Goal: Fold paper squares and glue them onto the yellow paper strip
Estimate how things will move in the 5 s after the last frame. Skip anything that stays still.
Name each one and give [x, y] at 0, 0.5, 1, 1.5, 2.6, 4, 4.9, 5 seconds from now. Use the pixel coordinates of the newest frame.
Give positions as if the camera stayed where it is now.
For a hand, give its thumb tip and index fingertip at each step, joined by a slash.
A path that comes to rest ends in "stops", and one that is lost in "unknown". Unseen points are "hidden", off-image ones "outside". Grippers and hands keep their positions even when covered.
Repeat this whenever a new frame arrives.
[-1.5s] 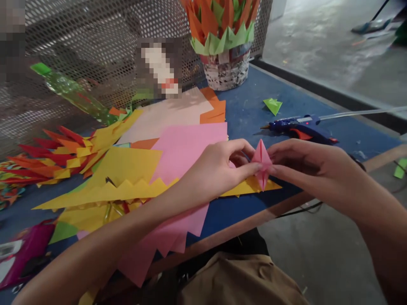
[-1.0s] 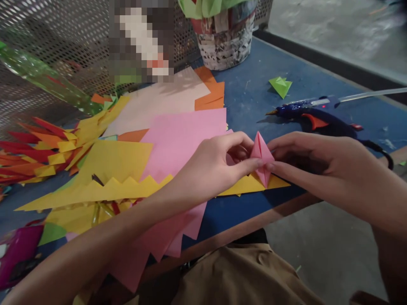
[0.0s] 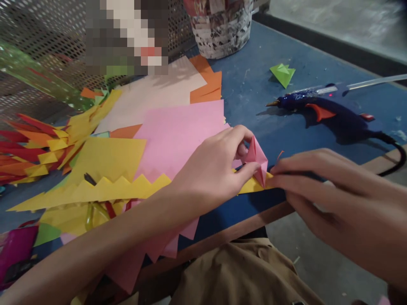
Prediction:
folded pink origami piece: [258, 158] [257, 162] [255, 157] [255, 156] [256, 153] [254, 156] [248, 172] [248, 172]
left hand: [256, 163]/[255, 153] [247, 157]/[258, 144] [251, 208]/[258, 179] [252, 211]/[262, 181] [254, 211]/[265, 181] [247, 207]/[258, 180] outside/[123, 291] outside/[137, 283]
right hand: [291, 186]/[270, 181] [294, 199]/[263, 190] [294, 202]/[268, 187] [297, 201]/[270, 183] [301, 203]/[279, 183] [296, 203]/[268, 186] [301, 183]/[292, 166] [328, 179]/[323, 159]

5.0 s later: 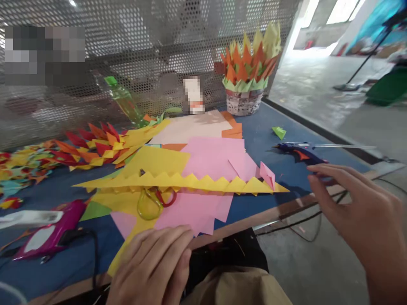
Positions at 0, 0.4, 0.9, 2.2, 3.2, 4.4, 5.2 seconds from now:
folded pink origami piece: [267, 176] [274, 172] [268, 172] hidden [266, 165] stops
small pink paper square: [243, 166] [243, 166] [243, 166] [239, 161] [222, 208] [216, 214] [219, 214]
left hand: [184, 247]/[198, 233] [286, 224]/[276, 195] [283, 214]/[275, 189] [292, 220]/[274, 190] [215, 206]/[221, 199] [203, 223]/[210, 217] [203, 225]/[209, 219]
right hand: [309, 182]/[304, 171] [286, 193]/[285, 186] [287, 190]/[279, 176] [235, 164]/[244, 164] [232, 209]/[226, 186] [240, 229]/[222, 210] [247, 226]/[225, 210]

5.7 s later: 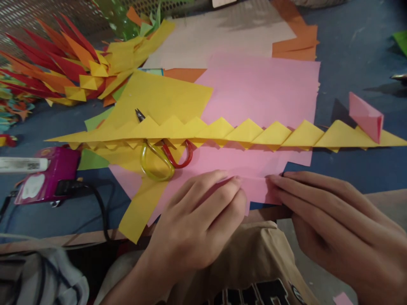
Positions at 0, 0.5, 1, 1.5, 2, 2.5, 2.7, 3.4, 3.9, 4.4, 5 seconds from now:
small pink paper square: [254, 189] [255, 190] [243, 186] [260, 190] [270, 206] [242, 178] [236, 177] [245, 180] [245, 179] [236, 179] [238, 179]
left hand: [236, 207]/[242, 196] [251, 213]/[248, 203] [209, 199]/[210, 188] [249, 201]/[256, 179] [255, 202]/[265, 186] [241, 214]/[251, 214] [235, 214]/[240, 210] [236, 195]/[239, 196] [235, 193]/[240, 193] [216, 219]/[222, 201] [259, 225]/[250, 212]
right hand: [294, 207]/[274, 194] [290, 209]/[278, 210] [296, 204]/[275, 199] [297, 209]/[280, 195] [293, 210]/[286, 187] [274, 203]/[263, 189] [268, 207]/[249, 202] [273, 224]/[252, 213] [270, 224]/[253, 214] [265, 220]/[251, 209] [279, 212]/[258, 193]

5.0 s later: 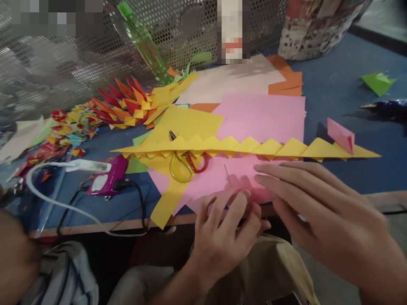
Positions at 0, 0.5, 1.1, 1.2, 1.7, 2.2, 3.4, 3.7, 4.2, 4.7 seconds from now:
small pink paper square: [244, 180] [263, 227] [256, 217] [256, 200] [253, 201] [253, 205] [253, 205] [253, 204] [253, 202] [252, 194]
left hand: [263, 220]/[255, 208] [251, 233]/[266, 238] [227, 189]/[247, 180] [232, 183]/[239, 164] [245, 175]/[248, 175] [245, 191]/[251, 179] [242, 196]/[252, 181] [239, 194]/[248, 183] [245, 201]/[243, 185] [239, 218]/[249, 209]
right hand: [275, 202]/[257, 185] [257, 203]/[229, 197] [266, 189]/[254, 182] [268, 183]/[260, 173] [268, 196]/[255, 191] [266, 196]/[253, 184] [272, 196]/[255, 184] [271, 196]/[255, 182] [266, 194]/[254, 182] [271, 198]/[260, 187]

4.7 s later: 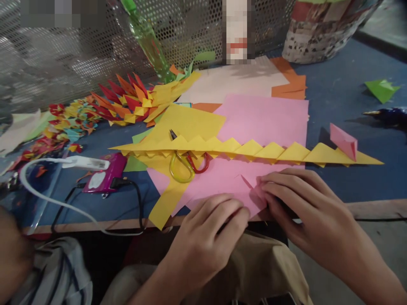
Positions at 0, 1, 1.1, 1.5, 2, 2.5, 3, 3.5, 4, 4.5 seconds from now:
small pink paper square: [253, 197] [243, 220] [240, 198] [252, 201] [248, 205] [242, 206] [242, 208] [243, 209] [245, 209] [240, 206]
left hand: [239, 220]/[249, 212] [234, 196]/[246, 191] [234, 185]/[243, 171] [249, 183]/[251, 184] [240, 194]/[249, 192] [237, 198]/[249, 192] [238, 203]/[248, 193] [238, 199]/[246, 196] [233, 200]/[244, 201] [221, 194]/[242, 192]
right hand: [272, 202]/[261, 190] [253, 190]/[241, 175] [257, 187]/[248, 175] [276, 200]/[264, 194] [270, 212]/[264, 202] [262, 208]/[256, 197] [263, 209]/[256, 191] [261, 209]/[256, 194] [263, 211]/[255, 196] [262, 206]/[253, 191]

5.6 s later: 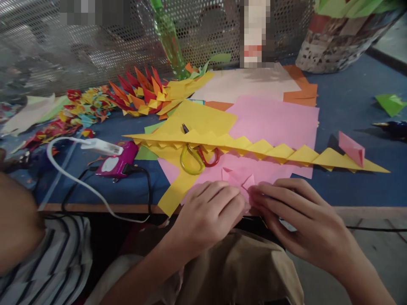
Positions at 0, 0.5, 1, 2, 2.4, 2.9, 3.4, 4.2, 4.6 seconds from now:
left hand: [244, 209]/[241, 204] [246, 214]/[242, 206] [241, 194]/[242, 192] [236, 216]/[243, 200] [241, 218]/[242, 197] [230, 200]/[241, 190] [240, 204]/[244, 192] [242, 189]/[239, 191] [242, 186]/[238, 192]
right hand: [268, 210]/[253, 198] [267, 211]/[253, 197] [264, 213]/[252, 199] [263, 214]/[250, 199] [263, 212]/[250, 199] [260, 212]/[253, 202] [260, 208]/[252, 197] [260, 213]/[256, 201] [266, 215]/[255, 201]

